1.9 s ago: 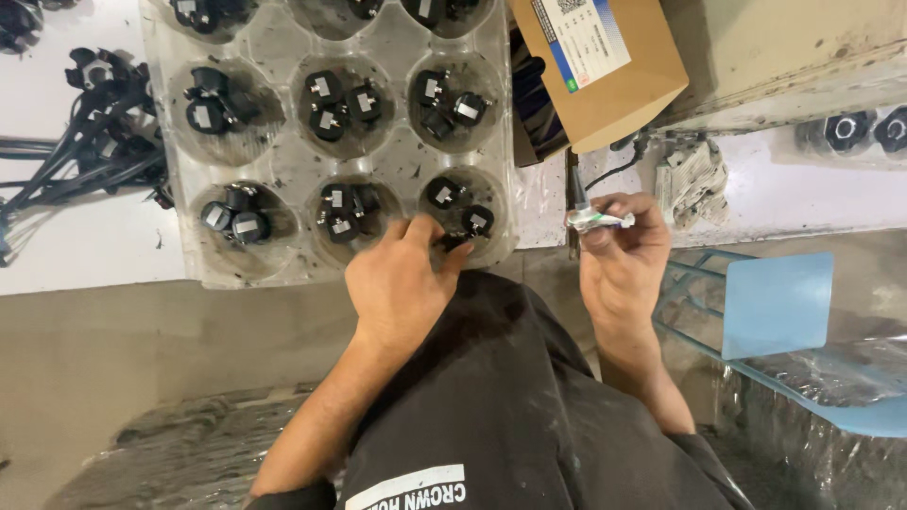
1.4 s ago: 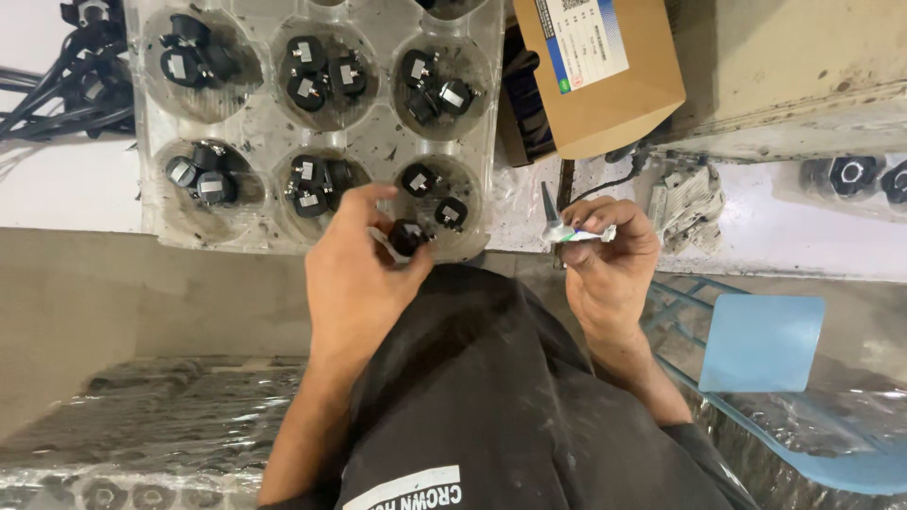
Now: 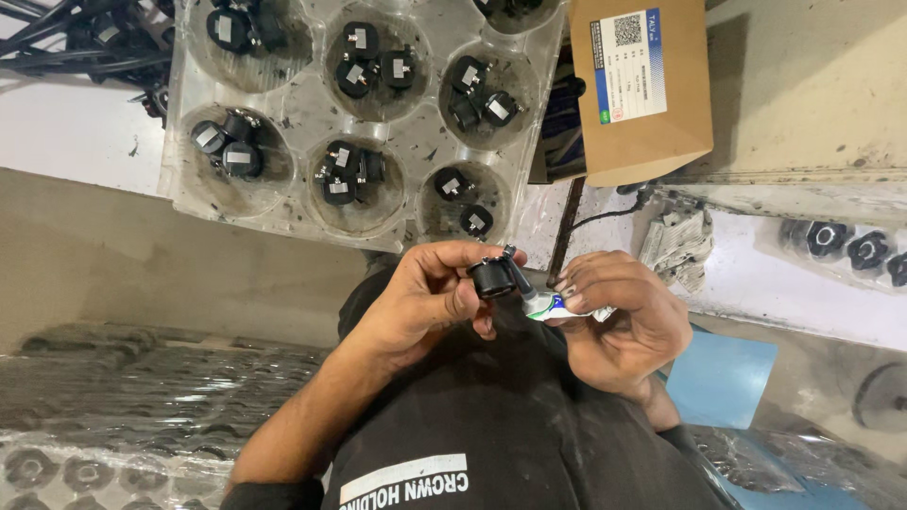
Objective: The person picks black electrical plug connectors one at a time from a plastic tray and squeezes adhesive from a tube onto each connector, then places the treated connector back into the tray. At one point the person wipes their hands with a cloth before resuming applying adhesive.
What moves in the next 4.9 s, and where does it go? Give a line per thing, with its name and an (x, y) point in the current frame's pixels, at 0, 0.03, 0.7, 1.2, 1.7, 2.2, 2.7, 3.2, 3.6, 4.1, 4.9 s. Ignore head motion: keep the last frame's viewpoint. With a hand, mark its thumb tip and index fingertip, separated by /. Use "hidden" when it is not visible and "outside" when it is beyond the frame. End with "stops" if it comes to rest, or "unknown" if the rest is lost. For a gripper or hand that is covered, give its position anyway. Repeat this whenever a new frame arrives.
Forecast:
adhesive tube with nozzle: (556, 306) (556, 305) (567, 289) (571, 287) (607, 290) (584, 300) (579, 302) (580, 302) (579, 293) (670, 267) (698, 264)
black round plug connector: (492, 276) (492, 275) (506, 254) (506, 247) (514, 223) (511, 236) (512, 238) (512, 234) (509, 224) (467, 195) (498, 195)
left hand: (468, 295)/(500, 257) (468, 293)/(501, 257) (479, 265)/(523, 245) (472, 257)/(527, 243) (501, 237)/(513, 189) (483, 253)/(517, 198) (493, 264)/(522, 208) (494, 263)/(518, 207) (511, 252)/(512, 193) (472, 208)/(450, 179) (505, 219)/(477, 180)
right hand: (542, 301)/(577, 297) (542, 299)/(578, 296) (553, 285)/(588, 283) (561, 290)/(591, 281) (600, 299)/(609, 279) (552, 296)/(573, 285) (552, 285)/(569, 285) (560, 284)/(569, 284) (551, 292)/(566, 282) (667, 267)/(675, 256) (689, 268)/(690, 253)

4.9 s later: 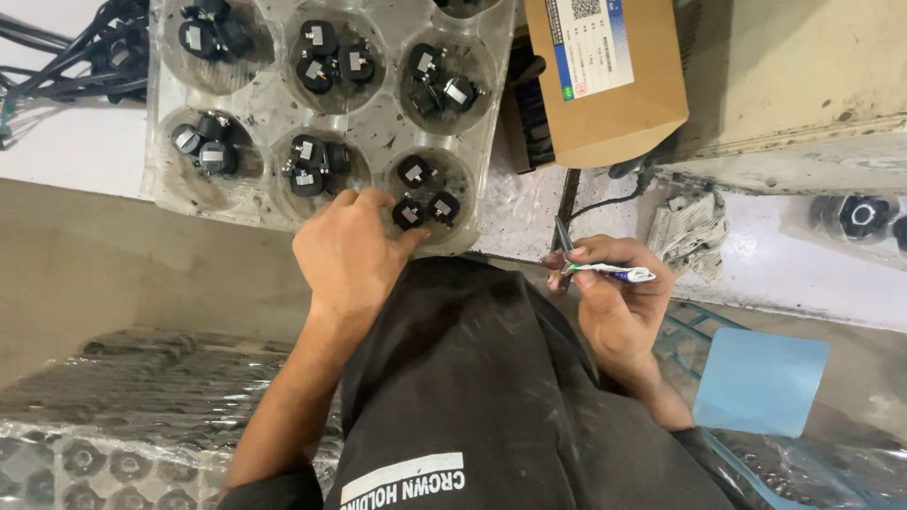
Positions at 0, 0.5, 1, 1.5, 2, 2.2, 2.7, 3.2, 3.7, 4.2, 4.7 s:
adhesive tube with nozzle: (595, 269) (583, 280) (542, 314) (505, 311) (506, 307) (504, 309) (500, 309) (503, 297) (525, 282) (523, 284) (529, 290)
black round plug connector: (444, 208) (453, 223) (463, 240) (468, 246) (484, 257) (487, 255) (487, 251) (493, 247) (505, 267) stops
left hand: (422, 235)/(391, 201) (444, 214)/(443, 202) (462, 269)/(443, 198) (419, 272)/(430, 214) (435, 283)/(444, 223) (438, 280)/(445, 219) (438, 277)/(445, 217) (446, 274)/(458, 214) (440, 276)/(470, 231) (443, 268)/(480, 242) (444, 262)/(485, 245)
right hand: (587, 274)/(586, 259) (563, 289)/(564, 270) (526, 325)/(516, 311) (493, 328)/(477, 310) (493, 318)/(478, 307) (485, 319)/(476, 306) (483, 317)/(473, 307) (487, 304)/(474, 297) (514, 295)/(495, 279) (504, 288)/(489, 283) (505, 292)/(496, 289)

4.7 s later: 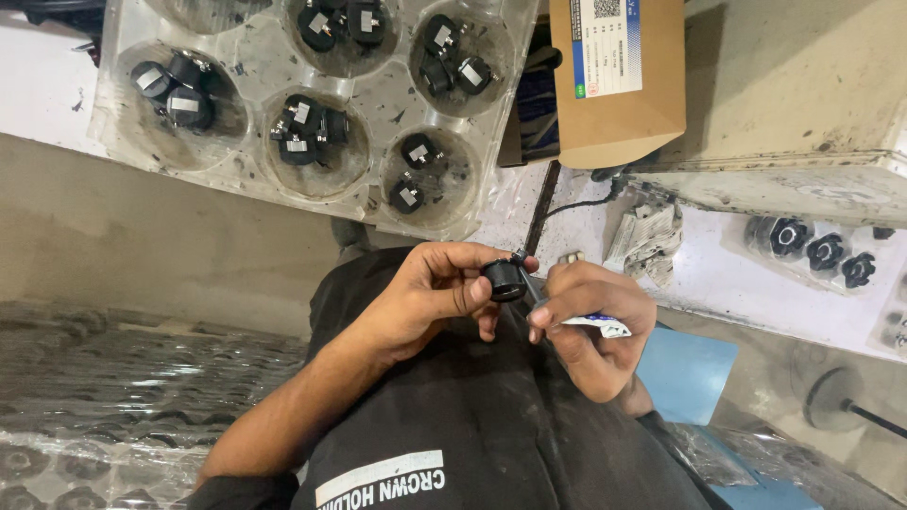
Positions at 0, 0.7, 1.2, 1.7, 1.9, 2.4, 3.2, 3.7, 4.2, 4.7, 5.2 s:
adhesive tube with nozzle: (577, 322) (634, 282) (628, 261) (556, 263) (561, 273) (568, 284) (530, 237) (461, 249) (351, 263) (305, 257) (310, 249)
black round plug connector: (503, 279) (439, 178) (445, 188) stops
black round plug connector: (473, 75) (473, 75) (473, 75) (473, 75) (473, 75) (473, 75) (455, 52) (441, 34) (348, 176) (365, 225) (365, 235)
left hand: (487, 286)/(522, 269) (461, 214)/(463, 164) (528, 259)/(525, 222) (549, 276)/(533, 268) (561, 296)/(546, 287) (560, 303)/(552, 287) (452, 107)/(462, 85) (394, 47)/outside (272, 198)/(273, 116) (221, 207)/(295, 174) (226, 204)/(301, 192)
right hand: (552, 322)/(542, 318) (622, 284)/(613, 268) (669, 281)/(616, 205) (563, 274)/(562, 248) (577, 275)/(558, 258) (586, 294)/(577, 273) (539, 264)/(547, 236) (461, 265)/(482, 257) (335, 270)/(393, 267) (278, 269)/(345, 259) (296, 246)/(340, 254)

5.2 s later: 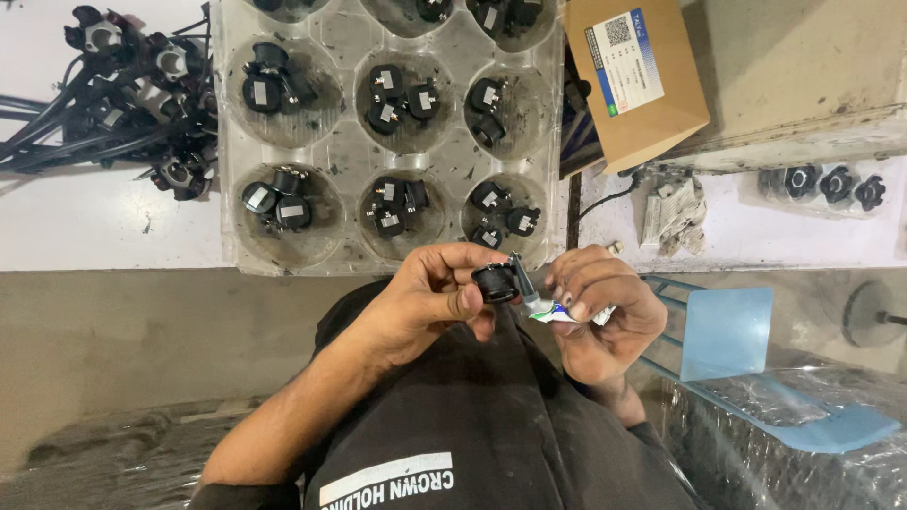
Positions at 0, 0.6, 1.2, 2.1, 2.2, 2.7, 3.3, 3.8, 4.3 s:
adhesive tube with nozzle: (558, 312) (552, 311) (548, 280) (544, 314) (540, 310) (533, 303) (577, 288) (653, 274) (675, 213)
black round plug connector: (496, 282) (493, 277) (482, 255) (475, 250) (472, 250) (474, 243) (438, 170) (529, 113) (537, 118)
left hand: (475, 292)/(505, 267) (469, 279)/(503, 273) (460, 257)/(489, 243) (459, 263)/(470, 208) (452, 262)/(468, 208) (449, 258)/(467, 202) (445, 186)/(439, 131) (531, 124)/(533, 83) (516, 129)/(505, 87)
right hand: (552, 312)/(580, 309) (543, 307)/(567, 309) (545, 284)/(562, 283) (521, 308)/(532, 301) (515, 305)/(526, 298) (507, 283)/(518, 282) (563, 272)/(581, 269) (655, 272)/(655, 267) (679, 217)/(679, 206)

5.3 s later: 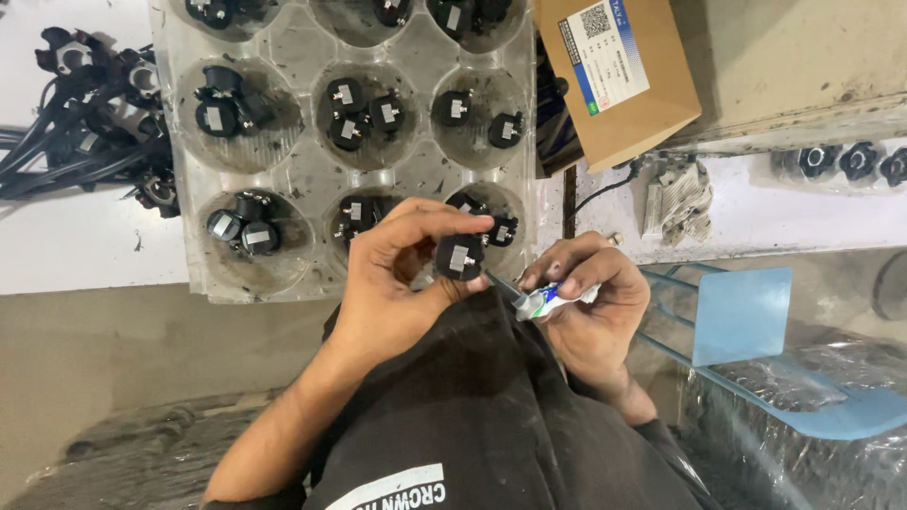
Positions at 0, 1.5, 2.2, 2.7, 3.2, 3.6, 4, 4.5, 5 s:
adhesive tube with nozzle: (547, 297) (515, 326) (517, 324) (557, 312) (532, 297) (513, 298) (502, 295) (516, 262) (512, 295)
black round plug connector: (459, 256) (452, 262) (452, 256) (454, 262) (446, 268) (448, 275) (446, 273) (444, 263) (450, 273)
left hand: (481, 281)/(479, 221) (435, 289)/(454, 231) (454, 288)/(461, 225) (434, 282)/(459, 240) (421, 281)/(467, 257) (423, 288)/(467, 263) (420, 285)/(463, 261) (417, 273)/(461, 254) (425, 284)/(465, 261)
right hand: (536, 305)/(569, 291) (491, 325)/(486, 317) (490, 327)/(487, 316) (576, 318)/(566, 286) (533, 300)/(555, 297) (514, 297)/(538, 291) (505, 281)/(524, 291) (537, 262)/(540, 241) (493, 293)/(509, 287)

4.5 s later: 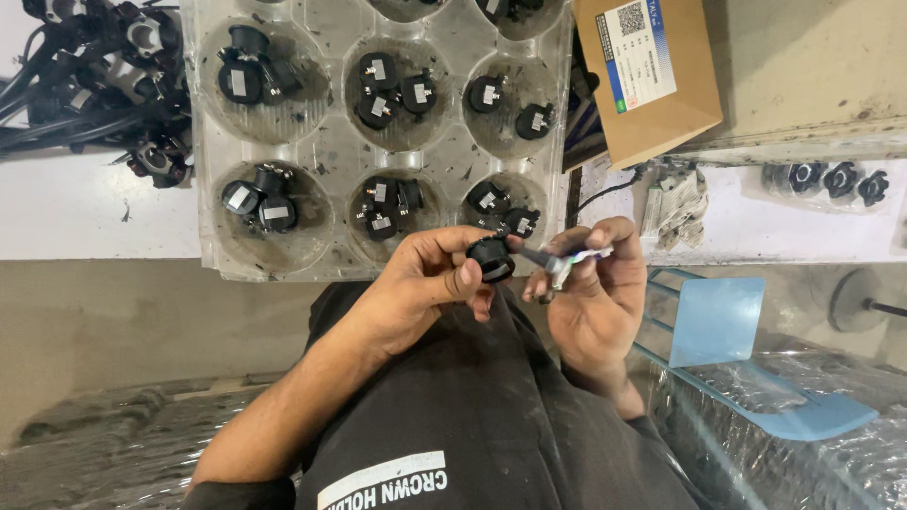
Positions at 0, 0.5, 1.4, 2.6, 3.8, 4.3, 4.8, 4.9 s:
adhesive tube with nozzle: (570, 261) (565, 295) (557, 306) (686, 236) (596, 335) hidden hidden hidden
black round plug connector: (490, 258) (496, 269) (495, 270) (547, 146) (500, 119) (511, 122) (524, 125) (526, 126)
left hand: (475, 267)/(510, 250) (482, 279)/(514, 257) (469, 269)/(513, 266) (544, 146)/(531, 115) (501, 154)/(501, 111) unknown
right hand: (595, 262)/(594, 241) (548, 291)/(560, 286) (535, 296)/(558, 306) (714, 230)/(697, 227) (615, 310)/(607, 314) (625, 281)/(594, 269) (678, 338)/(624, 301) (689, 328)/(638, 294)

